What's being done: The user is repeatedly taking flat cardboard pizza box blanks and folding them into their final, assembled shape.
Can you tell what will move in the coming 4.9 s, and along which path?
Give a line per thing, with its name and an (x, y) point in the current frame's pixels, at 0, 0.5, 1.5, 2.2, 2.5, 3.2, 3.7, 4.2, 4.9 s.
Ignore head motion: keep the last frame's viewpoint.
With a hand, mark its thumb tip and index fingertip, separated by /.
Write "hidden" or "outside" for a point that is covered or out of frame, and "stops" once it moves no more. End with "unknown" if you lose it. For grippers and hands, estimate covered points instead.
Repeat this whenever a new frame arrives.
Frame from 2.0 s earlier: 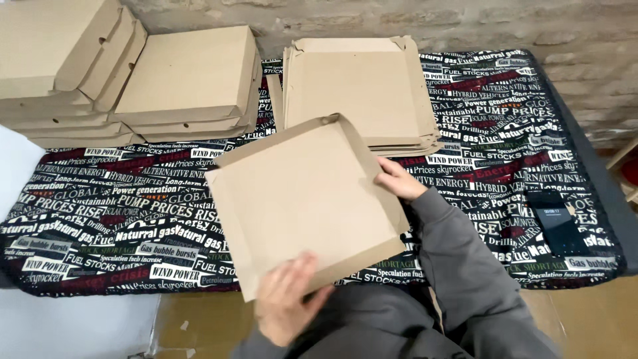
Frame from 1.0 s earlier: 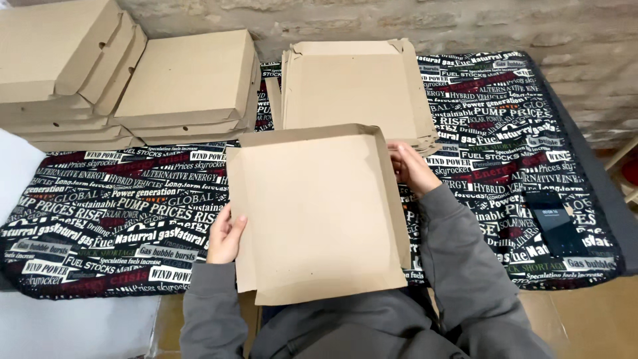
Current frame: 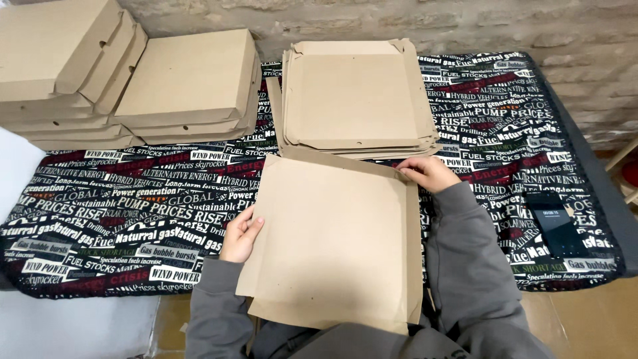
brown cardboard pizza box half: (334, 239) (334, 227) (353, 142) (340, 90) stops
brown cardboard pizza box lid: (42, 48) (42, 48) (42, 48) (42, 48) (42, 48) (42, 48) (42, 48) (42, 48) (25, 47)
left hand: (264, 218)/(264, 201) (255, 216)/(255, 201) (274, 177)/(272, 156) (291, 116)/(294, 104) (335, 309)/(381, 269) (339, 358)/(396, 258) (181, 97)/(166, 80) (84, 103)/(41, 60) (73, 99)/(51, 69)
right hand: (401, 172)/(395, 169) (409, 160)/(407, 144) (429, 137)/(419, 132) (429, 137)/(447, 122) (419, 145)/(426, 132) (417, 148)/(423, 136) (409, 153)/(413, 140) (408, 156)/(409, 142) (405, 157)/(407, 145)

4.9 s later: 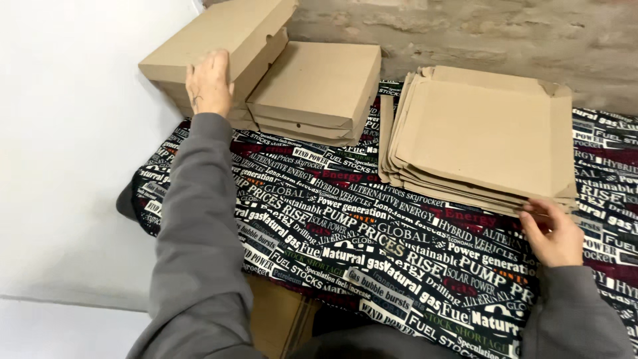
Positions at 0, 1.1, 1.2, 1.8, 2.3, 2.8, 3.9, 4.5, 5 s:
brown cardboard pizza box base: hidden hidden hidden (451, 244) (460, 228) (439, 245) (432, 276) (449, 228) (475, 202)
brown cardboard pizza box lid: (219, 38) (510, 224) (499, 218) (465, 167) (331, 97) (327, 85) stops
left hand: (230, 84)/(225, 57) (405, 251)/(411, 217) (399, 233)/(401, 210) (358, 189)/(357, 167) (300, 155)/(309, 150) (328, 126)/(333, 134) (363, 175)/(368, 177) (374, 183)/(377, 174) (377, 204)/(385, 170)
right hand: (524, 215)/(529, 203) (570, 213)/(563, 198) (570, 209)/(564, 194) (558, 214)/(556, 191) (561, 219)/(562, 196) (531, 221)/(540, 202) (531, 205)/(518, 200) (546, 209)/(552, 193) (592, 206)/(582, 203)

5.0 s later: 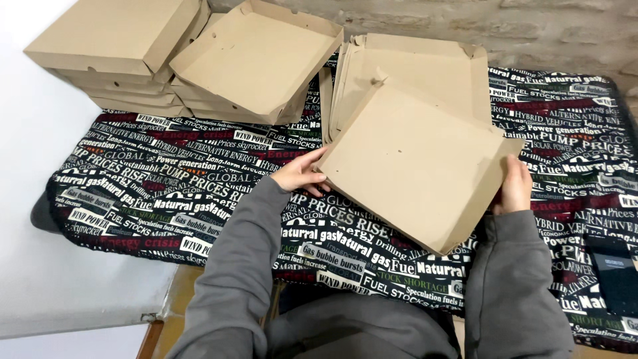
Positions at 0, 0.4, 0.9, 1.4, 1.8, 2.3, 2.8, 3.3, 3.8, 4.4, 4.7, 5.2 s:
brown cardboard pizza box base: (416, 165) (400, 139) (390, 119) (388, 116) (396, 118) (393, 122) (411, 100) (414, 106) (415, 104) (413, 96) stops
left hand: (325, 179)/(330, 144) (314, 165)/(321, 138) (312, 147)/(314, 138) (313, 148)/(317, 140) (328, 158)/(331, 148) (318, 149)/(323, 149) (341, 116)/(334, 111) (346, 130)/(339, 113) (363, 145)/(366, 141) (350, 139)/(352, 138) (359, 145)/(352, 142) (275, 124)/(271, 112)
right hand: (511, 155)/(504, 154) (451, 173)/(472, 143) (471, 160)/(468, 146) (465, 167)/(463, 156) (461, 176)/(465, 157) (455, 167)/(461, 165) (485, 159)/(507, 149) (465, 169)/(483, 148) (460, 169)/(460, 165) (461, 165)/(463, 157) (468, 166)/(470, 161) (469, 164)/(471, 157)

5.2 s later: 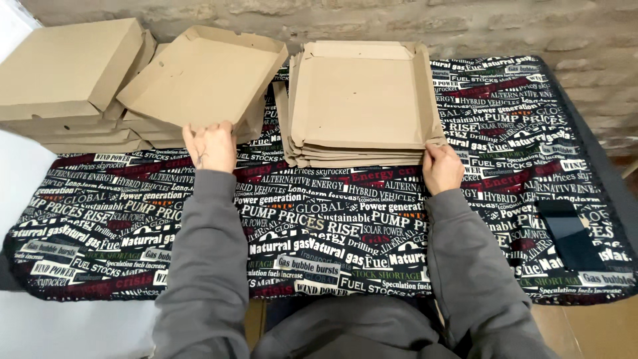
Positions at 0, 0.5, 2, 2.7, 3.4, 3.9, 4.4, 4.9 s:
brown cardboard pizza box base: (363, 100) (358, 102) (368, 105) (362, 91) (357, 66) stops
brown cardboard pizza box lid: (203, 80) (205, 84) (205, 84) (205, 84) (278, 109) (368, 125) (359, 124) (342, 158)
left hand: (234, 142)/(227, 131) (296, 157)/(291, 132) (334, 146)/(342, 136) (337, 145)/(332, 116) (287, 190)/(287, 185) (308, 177)/(288, 139) (291, 180)/(286, 151) (244, 153)/(268, 146)
right hand: (426, 151)/(427, 145) (409, 157)/(408, 152) (433, 141)/(441, 130) (414, 150)/(426, 127) (438, 144)/(436, 134) (433, 152)/(434, 139) (424, 151)/(425, 139) (412, 148)/(419, 145)

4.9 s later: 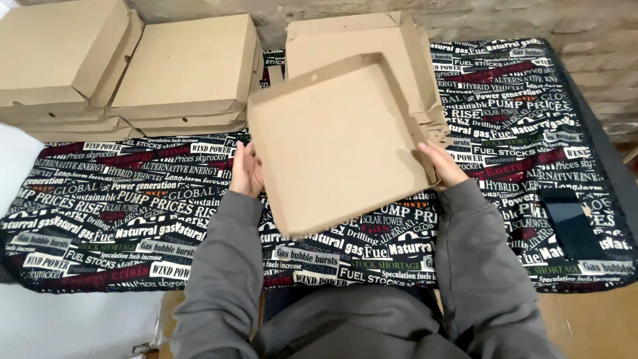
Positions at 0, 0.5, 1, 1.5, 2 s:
brown cardboard pizza box lid: (339, 146) (318, 160) (328, 167) (318, 174) (326, 207)
left hand: (237, 141)/(262, 134) (217, 138)/(221, 133) (228, 144)/(238, 140) (206, 143)/(223, 144) (243, 143)/(247, 150)
right hand: (411, 136)/(418, 133) (414, 153)/(405, 141) (428, 157)/(417, 138) (429, 171)/(411, 140) (429, 158)/(398, 155)

